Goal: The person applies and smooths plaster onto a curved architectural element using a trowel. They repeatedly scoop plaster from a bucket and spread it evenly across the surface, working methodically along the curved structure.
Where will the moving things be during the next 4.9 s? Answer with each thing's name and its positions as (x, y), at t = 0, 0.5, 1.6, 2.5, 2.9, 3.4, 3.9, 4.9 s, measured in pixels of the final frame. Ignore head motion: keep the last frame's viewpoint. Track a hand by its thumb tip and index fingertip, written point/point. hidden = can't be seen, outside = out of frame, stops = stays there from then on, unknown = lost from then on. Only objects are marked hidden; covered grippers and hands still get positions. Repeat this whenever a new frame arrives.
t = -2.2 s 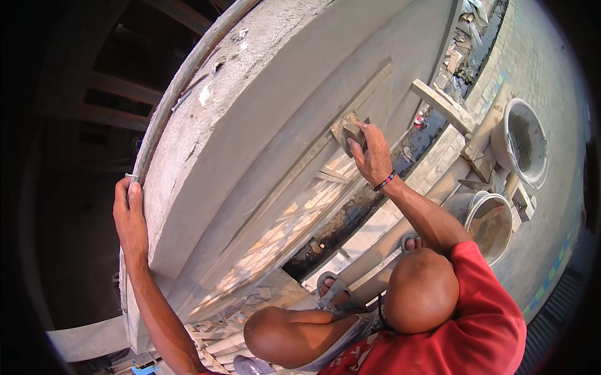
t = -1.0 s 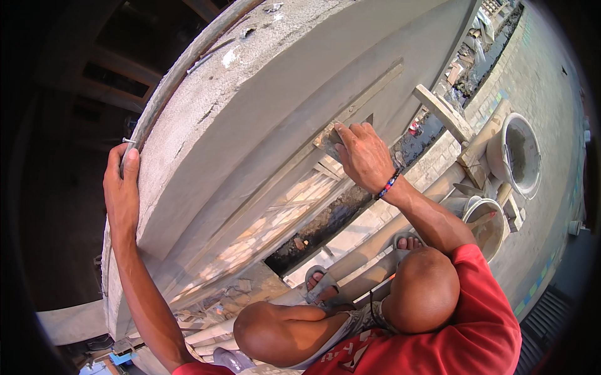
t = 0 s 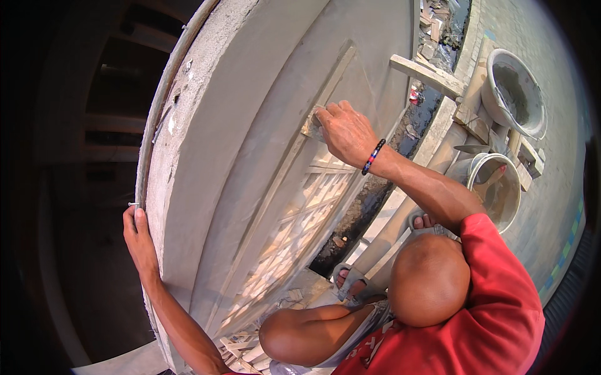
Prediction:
small rectangular plastering trowel with wooden handle: (315, 125) (354, 100) (342, 127) (300, 166) (309, 141) (334, 126) (363, 109) (369, 70)
right hand: (330, 128)/(325, 120) (355, 93)/(363, 86) (349, 134)/(352, 119) (315, 160)/(310, 147) (323, 142)/(317, 134) (336, 116)/(343, 108) (367, 98)/(362, 94) (370, 61)/(369, 61)

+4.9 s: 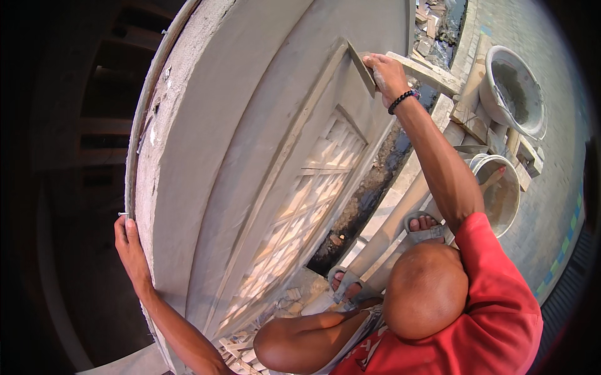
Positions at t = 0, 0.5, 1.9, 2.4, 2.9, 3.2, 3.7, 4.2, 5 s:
small rectangular plastering trowel with wooden handle: (362, 68) (378, 69) (343, 68) (343, 64) (348, 55) (343, 63) (346, 74) (357, 86) (362, 47)
right hand: (363, 59)/(362, 59) (383, 63)/(371, 59) (352, 68)/(346, 55) (350, 61)/(345, 50) (358, 50)/(353, 42) (355, 59)/(349, 48) (356, 70)/(350, 56) (357, 76)/(362, 70) (363, 36)/(364, 32)

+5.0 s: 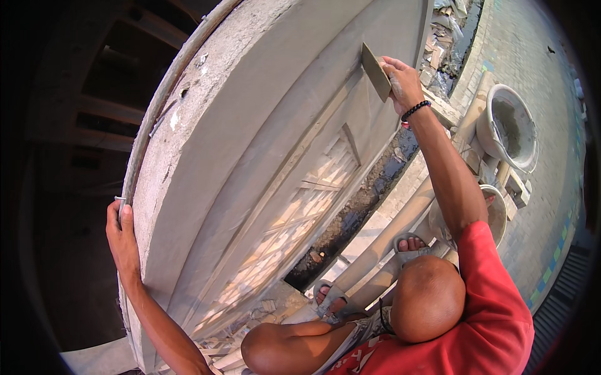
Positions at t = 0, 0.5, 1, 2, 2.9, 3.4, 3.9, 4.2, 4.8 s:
small rectangular plastering trowel with wooden handle: (377, 72) (323, 157) (348, 142) (336, 137) (296, 181) (503, 192) (467, 213) (470, 218) (482, 222)
right hand: (380, 62)/(380, 58) (326, 144)/(316, 140) (349, 140)/(343, 128) (344, 143)/(344, 126) (305, 184)/(306, 171) (508, 190)/(503, 171) (454, 220)/(455, 214) (460, 218)/(460, 211) (489, 219)/(485, 210)

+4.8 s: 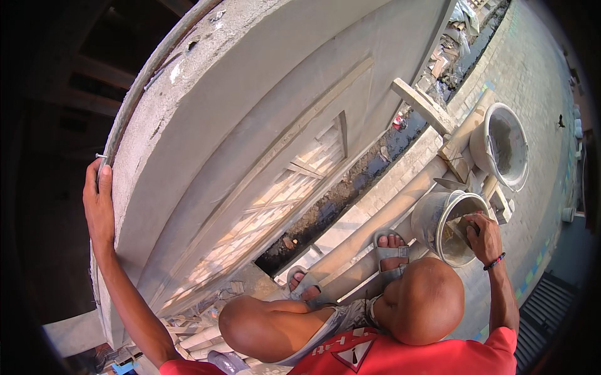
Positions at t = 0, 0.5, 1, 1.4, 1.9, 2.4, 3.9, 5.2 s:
small rectangular plastering trowel with wooden handle: (464, 229) (426, 162) (379, 73) (321, 121) (379, 106) (317, 143) (313, 129) (367, 94)
right hand: (471, 227)/(469, 218) (436, 173)/(433, 146) (390, 70)/(390, 56) (334, 127)/(334, 112) (383, 98)/(386, 86) (320, 143)/(327, 125) (324, 136)/(317, 112) (373, 93)/(377, 81)

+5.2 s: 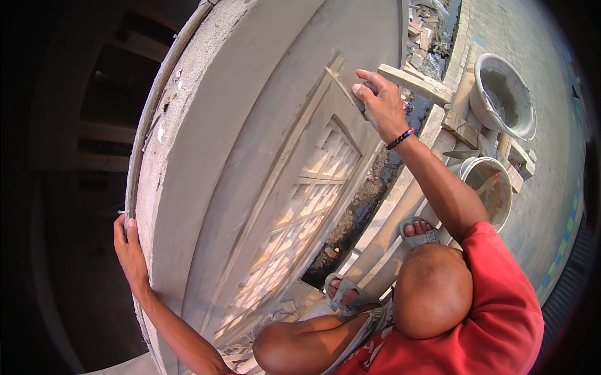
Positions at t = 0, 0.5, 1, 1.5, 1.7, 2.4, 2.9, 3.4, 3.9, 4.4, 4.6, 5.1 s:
small rectangular plastering trowel with wooden handle: (348, 92) (338, 111) (369, 67) (347, 70) (349, 78) (367, 70) (352, 66) (347, 88) (357, 57) (352, 67) (358, 75) (356, 66)
left hand: (129, 220)/(127, 215) (126, 222)/(127, 221) (119, 231)/(125, 231) (117, 236)/(123, 236) (120, 237)/(124, 236) (122, 237)/(126, 234) (123, 237)/(126, 232) (124, 235)/(127, 233) (120, 237)/(123, 235) (120, 237)/(123, 235) (121, 236)/(124, 233) (124, 234)/(128, 232)
right hand: (353, 90)/(355, 76) (347, 101)/(352, 88) (376, 63)/(365, 53) (357, 68)/(343, 59) (358, 76)/(345, 67) (374, 67)/(363, 60) (367, 67)/(358, 53) (361, 83)/(353, 73) (370, 53)/(355, 48) (363, 65)/(350, 61) (367, 72)/(357, 68) (369, 68)/(364, 57)

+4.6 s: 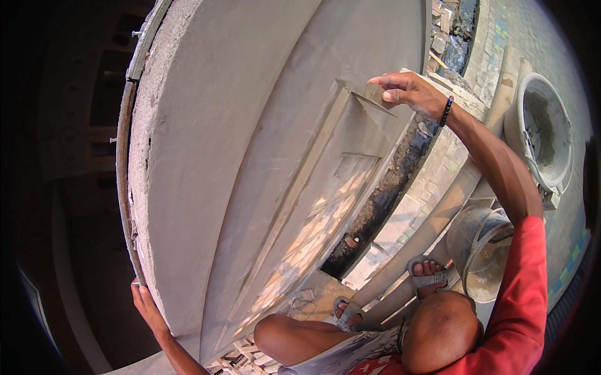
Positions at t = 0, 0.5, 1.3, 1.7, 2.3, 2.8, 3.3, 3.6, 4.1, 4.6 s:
small rectangular plastering trowel with wooden handle: (372, 97) (367, 96) (344, 127) (350, 126) (357, 151) (372, 136) (363, 94) (386, 102) (363, 132) (538, 104)
left hand: (139, 286)/(141, 278) (141, 284)/(145, 276) (141, 280)/(147, 279) (141, 280)/(147, 278) (142, 279)/(147, 278) (142, 278)/(147, 277) (141, 282)/(146, 277) (142, 283)/(145, 277) (148, 277)/(141, 268) (148, 275)/(141, 269)
right hand: (382, 97)/(371, 86) (384, 100)/(378, 82) (366, 131)/(366, 111) (360, 133)/(367, 117) (366, 147)/(371, 132) (381, 136)/(375, 117) (376, 94)/(361, 80) (390, 98)/(381, 87) (371, 134)/(373, 117) (547, 106)/(539, 90)

